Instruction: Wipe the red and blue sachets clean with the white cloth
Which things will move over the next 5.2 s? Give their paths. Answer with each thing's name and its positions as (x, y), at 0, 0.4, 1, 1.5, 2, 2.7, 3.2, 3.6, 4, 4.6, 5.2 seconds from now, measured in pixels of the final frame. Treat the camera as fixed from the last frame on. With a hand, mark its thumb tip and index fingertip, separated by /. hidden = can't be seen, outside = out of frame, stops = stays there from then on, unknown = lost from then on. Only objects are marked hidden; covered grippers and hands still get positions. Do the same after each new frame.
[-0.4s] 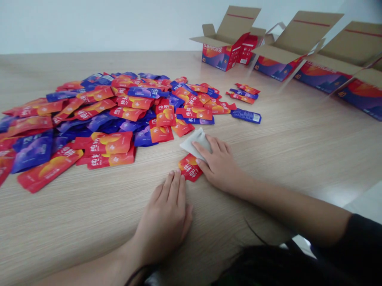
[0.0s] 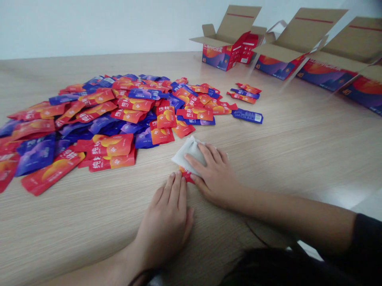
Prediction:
white cloth: (191, 156) (187, 160) (191, 153) (191, 150) (192, 153) (216, 135) (225, 139) stops
red sachet: (189, 173) (193, 168) (189, 172) (191, 169) (190, 171) (195, 164) (193, 172) (192, 152) (177, 167) (181, 176) (188, 204)
left hand: (189, 206)/(185, 180) (189, 205)/(185, 181) (189, 206)/(186, 181) (189, 205)/(186, 180) (189, 205)/(186, 180) (183, 182)/(176, 175) (186, 184)/(181, 174) (176, 164)/(175, 159) (186, 176)/(181, 189) (187, 176)/(182, 197) (193, 184)/(198, 197)
right hand: (194, 172)/(187, 154) (193, 174)/(186, 155) (193, 173)/(187, 154) (194, 169)/(189, 151) (194, 170)/(187, 152) (210, 148)/(205, 137) (203, 179)/(202, 166) (198, 165)/(198, 166) (187, 175)/(187, 181) (183, 189)/(197, 204) (184, 178)/(195, 193)

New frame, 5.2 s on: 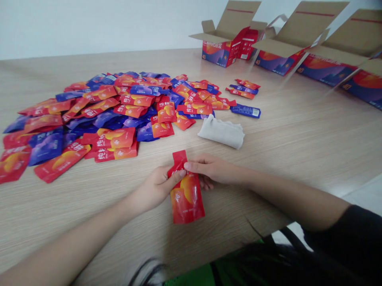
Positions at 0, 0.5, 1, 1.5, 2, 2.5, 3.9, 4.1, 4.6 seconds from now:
red sachet: (186, 191) (185, 180) (184, 174) (185, 175) (181, 168) (179, 168) (179, 178) (179, 178) (196, 143)
left hand: (191, 172)/(195, 185) (184, 166)/(187, 179) (186, 174)/(189, 176) (188, 173)/(191, 178) (186, 171)/(189, 177) (186, 170)/(188, 175) (184, 169)/(178, 179) (183, 170)/(177, 181) (152, 153)/(152, 146)
right hand: (182, 168)/(192, 181) (182, 179)/(191, 187) (183, 178)/(192, 184) (183, 188)/(195, 190) (184, 190)/(191, 195) (179, 186)/(194, 191) (184, 195)/(196, 200) (184, 193)/(193, 199) (212, 150)/(201, 142)

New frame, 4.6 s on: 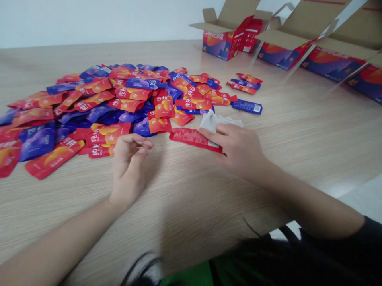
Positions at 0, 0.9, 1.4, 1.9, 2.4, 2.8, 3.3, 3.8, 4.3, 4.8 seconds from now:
white cloth: (216, 125) (213, 121) (179, 163) (178, 154) (181, 151) (190, 140) (177, 156) (179, 154) (189, 136) (184, 141)
red sachet: (194, 139) (192, 161) (191, 150) (193, 140) (181, 163) (187, 158) (192, 149) (197, 142) (186, 155) (183, 159)
left hand: (147, 150)/(147, 143) (187, 195)/(179, 169) (186, 194)/(180, 178) (186, 191)/(184, 172) (186, 192)/(183, 170) (186, 191)/(186, 170) (183, 190)/(180, 173) (184, 190)/(182, 177) (181, 190)/(184, 169) (183, 191)/(184, 170)
right hand: (210, 147)/(199, 138) (222, 129)/(213, 115) (183, 174)/(176, 151) (181, 165)/(175, 146) (181, 166)/(179, 143) (186, 156)/(187, 136) (182, 163)/(179, 142) (184, 161)/(179, 143) (188, 155)/(183, 137) (188, 154)/(180, 137)

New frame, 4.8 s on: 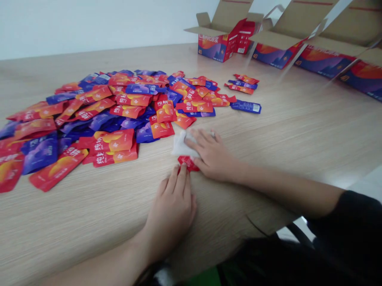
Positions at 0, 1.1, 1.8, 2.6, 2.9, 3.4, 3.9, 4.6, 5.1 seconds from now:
white cloth: (189, 144) (189, 145) (184, 164) (186, 157) (191, 138) (190, 142) (202, 132) (191, 157) (189, 159)
red sachet: (189, 162) (186, 163) (192, 145) (190, 173) (188, 162) (188, 166) (192, 160) (187, 171) (199, 147)
left hand: (192, 193)/(190, 173) (190, 194)/(188, 176) (187, 199)/(188, 180) (194, 205)/(189, 183) (190, 205)/(189, 184) (195, 206)/(184, 186) (191, 206)/(187, 181) (193, 207)/(193, 179) (192, 207)/(193, 181)
right hand: (193, 156)/(184, 140) (194, 158)/(183, 143) (193, 164)/(181, 149) (194, 163)/(182, 149) (195, 159)/(184, 146) (196, 159)/(183, 148) (208, 139)/(201, 128) (188, 170)/(185, 148) (187, 174)/(181, 152)

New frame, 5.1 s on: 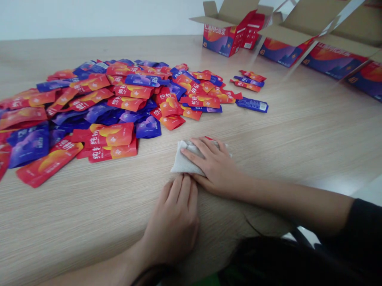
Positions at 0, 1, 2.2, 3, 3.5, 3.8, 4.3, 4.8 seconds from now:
white cloth: (191, 157) (192, 155) (201, 142) (202, 140) (199, 143) (193, 152) stops
red sachet: (202, 145) hidden (194, 163) (196, 162) (195, 163) hidden hidden hidden
right hand: (189, 172)/(183, 149) (191, 168)/(184, 146) (196, 157)/(193, 136) (197, 155)/(193, 135) (196, 157)/(192, 137) (191, 166)/(186, 144) stops

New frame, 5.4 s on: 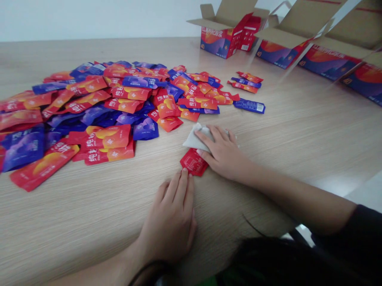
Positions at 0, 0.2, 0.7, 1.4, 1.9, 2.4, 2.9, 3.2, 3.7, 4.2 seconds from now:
white cloth: (201, 138) (191, 152) (229, 134) (229, 134) (229, 134) (229, 134) (229, 134) (229, 134) (219, 131) (218, 130)
red sachet: (195, 161) (186, 169) (196, 160) (256, 85) (256, 85) (266, 89) stops
blue sachet: (249, 106) (249, 106) (249, 106) (249, 106) (249, 106) (250, 105) (267, 131) (197, 167) (194, 167) (194, 168)
left hand: (191, 210)/(193, 179) (192, 210)/(192, 180) (177, 162)/(176, 168) (180, 165)/(185, 160) (179, 170)/(186, 158) (181, 175)/(188, 165) (180, 175)/(191, 172) (173, 189)/(189, 174) (181, 187)/(188, 166) (186, 204)/(182, 176)
right hand: (197, 153)/(193, 135) (190, 166)/(184, 146) (200, 155)/(197, 137) (265, 95)/(255, 84) (253, 91)/(254, 85) (251, 115)/(247, 109) (266, 135)/(251, 121) (197, 162)/(187, 160) (228, 145)/(217, 134) (230, 142)/(208, 123)

